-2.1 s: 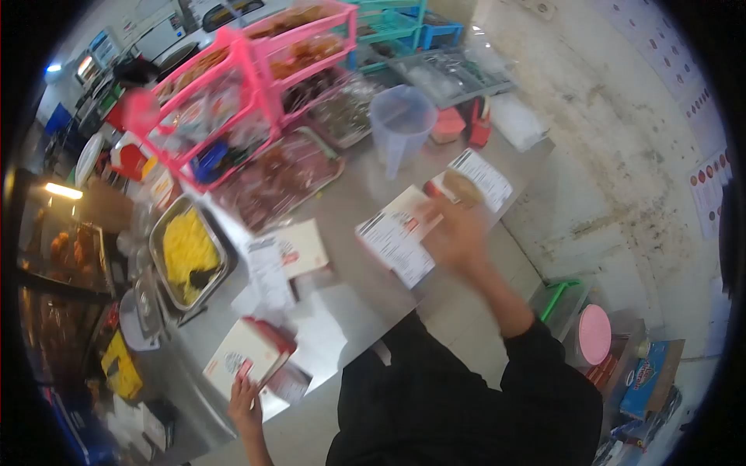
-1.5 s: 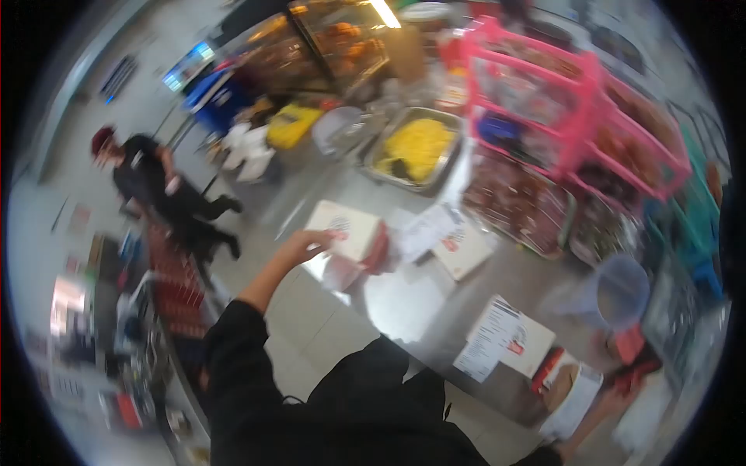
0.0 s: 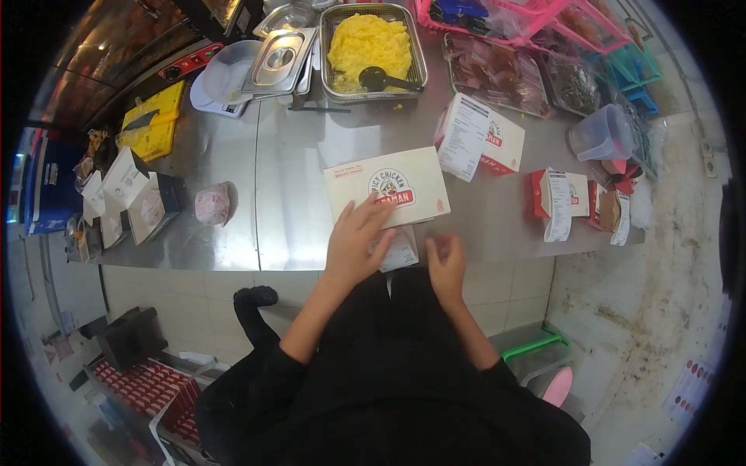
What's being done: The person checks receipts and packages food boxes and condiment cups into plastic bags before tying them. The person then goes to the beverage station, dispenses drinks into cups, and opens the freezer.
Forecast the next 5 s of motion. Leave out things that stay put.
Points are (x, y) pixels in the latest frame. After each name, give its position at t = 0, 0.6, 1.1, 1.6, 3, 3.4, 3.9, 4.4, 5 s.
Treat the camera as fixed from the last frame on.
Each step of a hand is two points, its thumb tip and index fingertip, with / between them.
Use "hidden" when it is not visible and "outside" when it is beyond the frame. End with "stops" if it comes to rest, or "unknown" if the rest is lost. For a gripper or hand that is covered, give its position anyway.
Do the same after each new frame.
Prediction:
white paper receipt: (396, 248) (393, 279) (392, 270) (363, 222) (395, 214) (373, 215) (365, 210) (378, 200) hidden
left hand: (386, 230)/(395, 207) (395, 313)/(399, 311) (394, 318)/(394, 307) (367, 263)/(335, 246) (386, 215)/(380, 190) (377, 219)/(370, 192) (375, 219)/(366, 191) (394, 212)/(376, 190) (396, 200)/(372, 180)
right hand: (425, 246)/(445, 229) (402, 306)/(411, 284) (400, 226)/(407, 182) (367, 180)/(373, 170) (610, 204)/(611, 199) (592, 158)/(587, 157) (358, 182)/(359, 177) (357, 179)/(368, 182) (655, 197)/(653, 191)

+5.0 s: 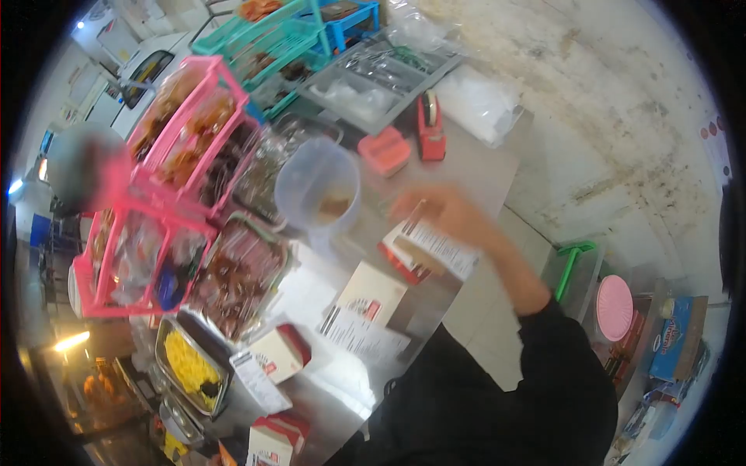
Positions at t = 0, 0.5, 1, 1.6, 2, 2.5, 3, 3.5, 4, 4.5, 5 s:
cream chicken box with receipt: (366, 308) (366, 308) (366, 308) (366, 308) (366, 308) (366, 308) (366, 308) (368, 312) (361, 329) (368, 320) (368, 318)
left hand: (270, 458)/(256, 455) (278, 463)/(265, 456) outside outside outside (279, 464)/(264, 465) (304, 367)/(282, 370) (391, 280)/(368, 266) (345, 239)/(314, 243) (353, 335)/(325, 349) (361, 341)/(339, 354)
right hand: (410, 216)/(396, 217) (436, 134)/(425, 133) (447, 153)/(442, 153) (261, 465)/(265, 459) (270, 461)/(271, 452) (278, 449)/(278, 437) (475, 178)/(472, 185) (441, 204)/(426, 187) (355, 171)/(349, 167) (379, 165)/(365, 162) (438, 230)/(425, 215)

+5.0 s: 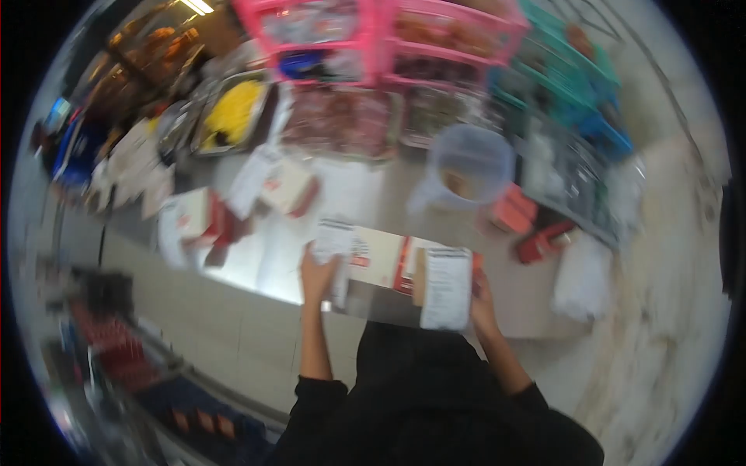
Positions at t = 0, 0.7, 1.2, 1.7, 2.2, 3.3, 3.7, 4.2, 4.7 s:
red food box with brown sleeve and receipt: (439, 276) (433, 257) stops
clear plastic bag: hidden (583, 285) (608, 299) (636, 315) (534, 414) (561, 419) (602, 407) (534, 337) (515, 310)
left hand: (337, 257)/(315, 242) (587, 312)/(596, 302) (603, 309)/(612, 289) (629, 343)/(642, 302) (491, 452)/(535, 396) (518, 442)/(502, 451) (535, 443)/(552, 437) (493, 361)/(490, 363) (483, 318)/(479, 303)
right hand: (465, 286)/(472, 269) (587, 303)/(591, 292) (620, 292)/(616, 290) (636, 333)/(632, 335) (584, 372)/(596, 334) (630, 376)/(626, 383) (653, 347)/(645, 341) (575, 316)/(584, 303) (514, 323)/(520, 308)

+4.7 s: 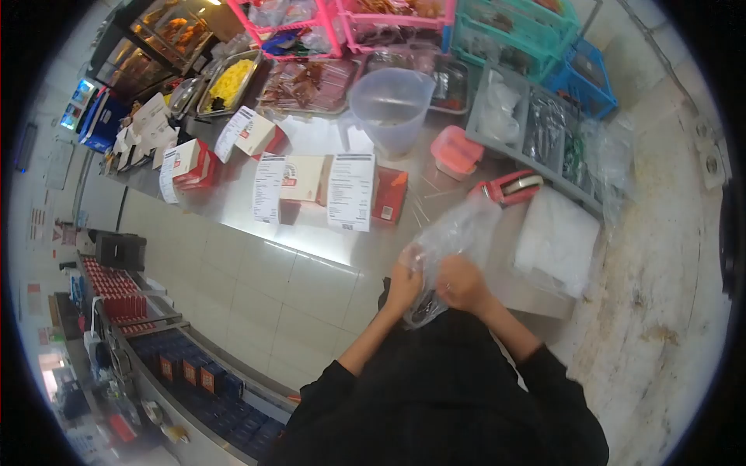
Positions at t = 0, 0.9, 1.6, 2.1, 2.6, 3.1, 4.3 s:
clear plastic bag: (446, 254) (465, 264) (476, 223) (463, 230) (462, 240) (444, 239) (447, 245)
small clear plastic packet: hidden hidden (519, 84) (511, 85) (500, 103) (447, 257) hidden
left hand: (414, 262)/(409, 244) (436, 281)/(447, 246) (453, 259)/(460, 239) (429, 260)/(430, 239) (427, 275)/(422, 250) (412, 271)/(405, 241) (336, 181)/(332, 176)
right hand: (440, 265)/(444, 246) (480, 266)/(481, 251) (524, 69)/(523, 68) (506, 81)/(514, 80) (499, 98)/(500, 97) (459, 264)/(450, 253) (371, 175)/(397, 178)

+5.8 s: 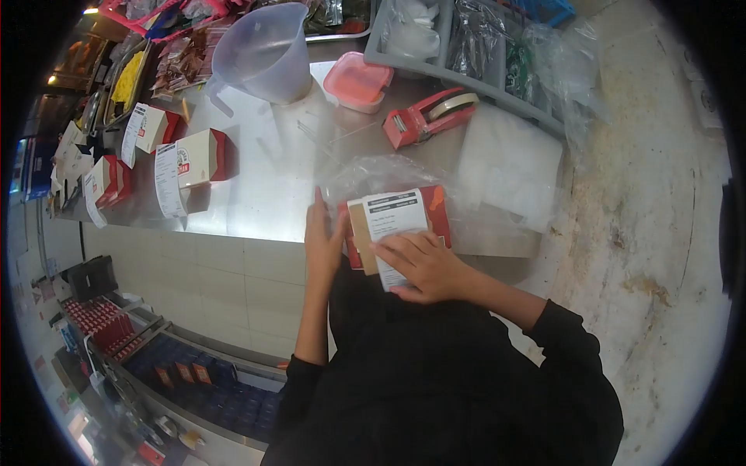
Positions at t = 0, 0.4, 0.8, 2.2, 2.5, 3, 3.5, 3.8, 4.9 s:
red food box with brown sleeve and receipt: (396, 226) (392, 230) (393, 236) (399, 218) (410, 237) (401, 237) (316, 217) (281, 209) (261, 190)
clear plastic bag: (392, 206) (371, 217) (386, 293) (393, 245) (410, 254) (400, 258) (350, 304) (273, 207) (257, 208)
left hand: (344, 216)/(333, 196) (305, 260)/(288, 251) (411, 362)/(413, 343) (397, 264)/(402, 241) (384, 267)/(386, 248) (405, 285)/(446, 258) (384, 278)/(398, 264) (288, 209)/(291, 195) (248, 213)/(246, 203)
right hand: (396, 286)/(376, 254) (399, 261)/(382, 243) (397, 262)/(380, 246) (399, 272)/(398, 231) (417, 293)/(414, 252) (355, 323)/(325, 330) (321, 377)/(221, 389) (316, 209)/(336, 137) (309, 116)/(312, 115)

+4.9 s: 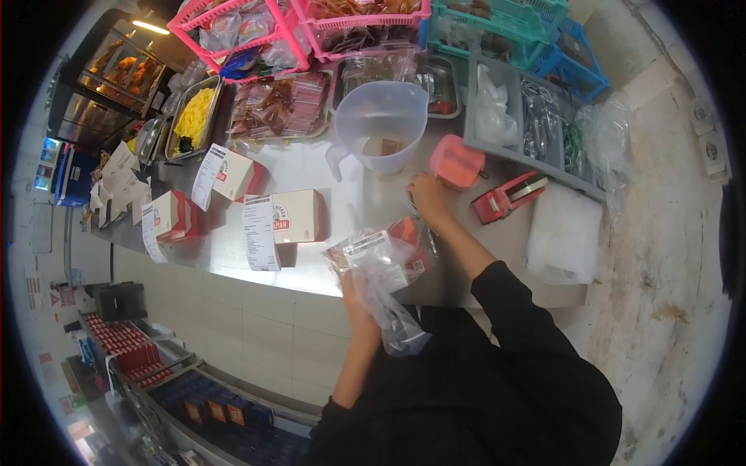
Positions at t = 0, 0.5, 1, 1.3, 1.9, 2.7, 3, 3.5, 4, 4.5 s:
red food box with brown sleeve and receipt: (380, 257) (377, 254) (388, 256) (380, 253) (383, 253) (383, 253) (383, 253) (383, 253) (383, 253) (364, 258)
clear plastic bag: (381, 274) (379, 274) (374, 253) (375, 262) (367, 263) (365, 264) (363, 264) (362, 264) (362, 262) (362, 282)
thin white cable tie: (413, 203) (426, 236) (381, 290) (372, 268) (372, 269) (368, 270) (368, 272) (367, 269) (366, 269) hidden
left hand: (372, 278)/(367, 268) (369, 283)/(366, 266) (361, 272)/(361, 259) (366, 278)/(358, 261) (365, 273)/(364, 265) (362, 271)/(362, 265) (364, 272)/(361, 268) (362, 270)/(362, 265) (361, 269)/(362, 266) (363, 291)/(361, 274)
right hand: (411, 189)/(413, 189) (435, 230)/(435, 220) (378, 289)/(382, 287) (370, 276)/(376, 274) (377, 270)/(376, 271) (372, 273)/(372, 276) (372, 278)/(373, 280) (371, 273)/(372, 277) (370, 271)/(371, 275) (391, 274)/(391, 268)

